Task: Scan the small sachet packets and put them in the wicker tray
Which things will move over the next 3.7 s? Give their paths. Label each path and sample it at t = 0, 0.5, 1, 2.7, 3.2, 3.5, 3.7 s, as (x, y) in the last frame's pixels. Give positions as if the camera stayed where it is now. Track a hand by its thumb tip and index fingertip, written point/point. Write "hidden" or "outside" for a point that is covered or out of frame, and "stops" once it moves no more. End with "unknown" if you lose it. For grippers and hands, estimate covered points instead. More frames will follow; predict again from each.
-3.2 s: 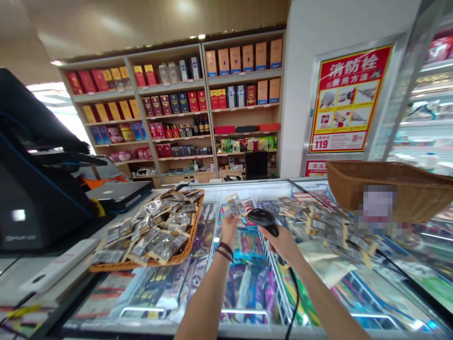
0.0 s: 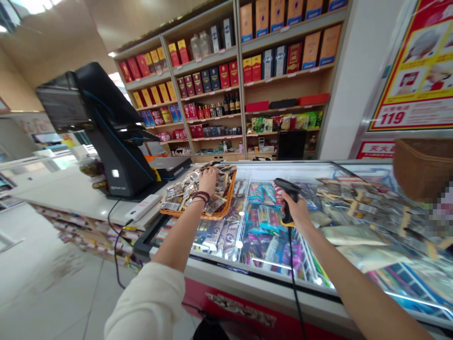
black handheld barcode scanner: (288, 191) (298, 188) (305, 190) (421, 208) (315, 186) (287, 184) (279, 188)
right hand: (279, 190)/(283, 201) (288, 190)/(294, 198) (297, 192)/(301, 203) (403, 205)/(403, 223) (305, 189)/(310, 201) (279, 186)/(284, 196) (270, 191)/(277, 198)

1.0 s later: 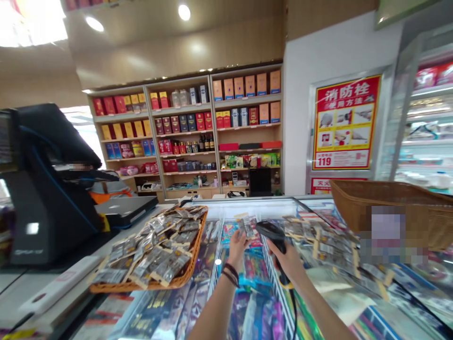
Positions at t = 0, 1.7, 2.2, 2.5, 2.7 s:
black handheld barcode scanner: (273, 235) (361, 249) (280, 232) (255, 230) (249, 234)
right hand: (266, 238)/(271, 250) (349, 248)/(355, 266) (272, 236)/(278, 248) (248, 234)/(254, 243) (240, 240)/(248, 247)

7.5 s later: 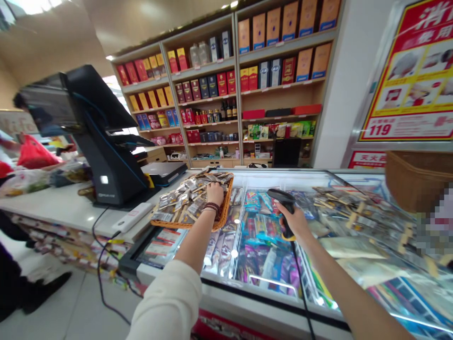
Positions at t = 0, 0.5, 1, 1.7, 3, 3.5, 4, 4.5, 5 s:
black handheld barcode scanner: (283, 200) (284, 201) (281, 200) (287, 201) (295, 206) (309, 204) (418, 220) (365, 206) (280, 193)
small clear sachet packet: hidden hidden hidden (219, 185) (265, 189) (268, 192) (338, 184) hidden hidden
left hand: (223, 191)/(223, 191) (221, 192)/(220, 189) (223, 188)/(224, 188) (222, 192)/(219, 183) (268, 194)/(261, 192) (269, 192)/(265, 193) (330, 188)/(328, 185) (280, 196)/(283, 193) (224, 182)/(228, 177)
right hand: (274, 202)/(280, 212) (275, 203)/(280, 212) (273, 203)/(278, 211) (278, 202)/(283, 211) (290, 212)/(296, 223) (302, 207)/(307, 218) (402, 222)/(405, 238) (353, 208)/(357, 220) (271, 195)/(278, 203)

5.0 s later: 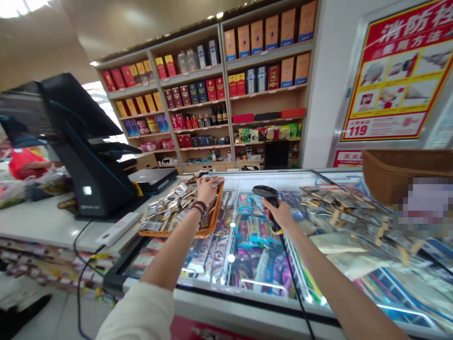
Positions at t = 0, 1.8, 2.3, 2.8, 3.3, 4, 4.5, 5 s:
black handheld barcode scanner: (268, 195) (274, 203) (276, 202) (300, 199) (281, 205) (273, 210) (305, 204) (370, 215)
small clear sachet packet: hidden hidden (222, 178) (238, 188) (253, 196) (254, 196) (283, 195) (318, 192)
right hand: (259, 198)/(266, 206) (265, 203)/(270, 212) (267, 203)/(272, 212) (291, 201)/(294, 210) (277, 212)/(283, 221) (271, 218)/(274, 219) (300, 209)/(303, 218) (361, 218)/(361, 231)

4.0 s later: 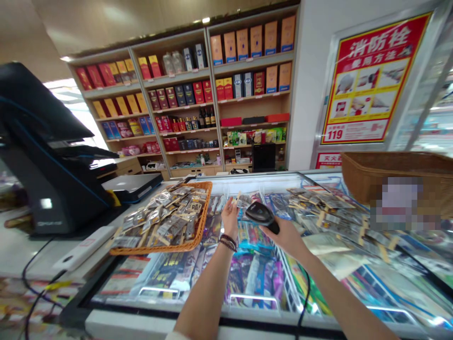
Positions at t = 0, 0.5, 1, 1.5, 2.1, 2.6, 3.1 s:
black handheld barcode scanner: (262, 215) (292, 208) (352, 215) (297, 199) (266, 203) (273, 203) (274, 205)
small clear sachet packet: (243, 201) (271, 198) (304, 195) hidden hidden hidden hidden
small clear sachet packet: hidden hidden hidden hidden hidden (208, 183) (244, 203)
right hand: (260, 224)/(263, 225) (288, 213)/(292, 222) (345, 219)/(346, 231) (291, 203)/(296, 215) (259, 206)/(265, 214) (265, 206)/(270, 214) (267, 208)/(272, 218)

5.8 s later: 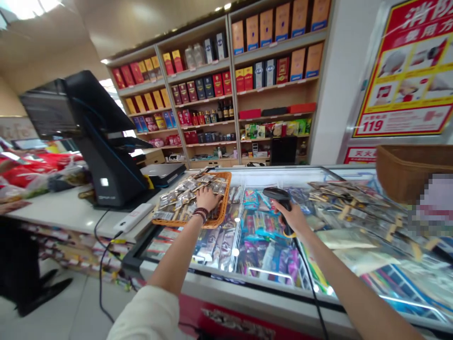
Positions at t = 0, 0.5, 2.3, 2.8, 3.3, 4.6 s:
black handheld barcode scanner: (279, 197) (287, 197) (313, 199) (390, 213) (315, 199) (282, 194)
right hand: (272, 201)/(277, 208) (280, 201)/(285, 208) (306, 201)/(310, 213) (377, 215)/(380, 230) (307, 202)/(313, 213) (276, 198)/(279, 209)

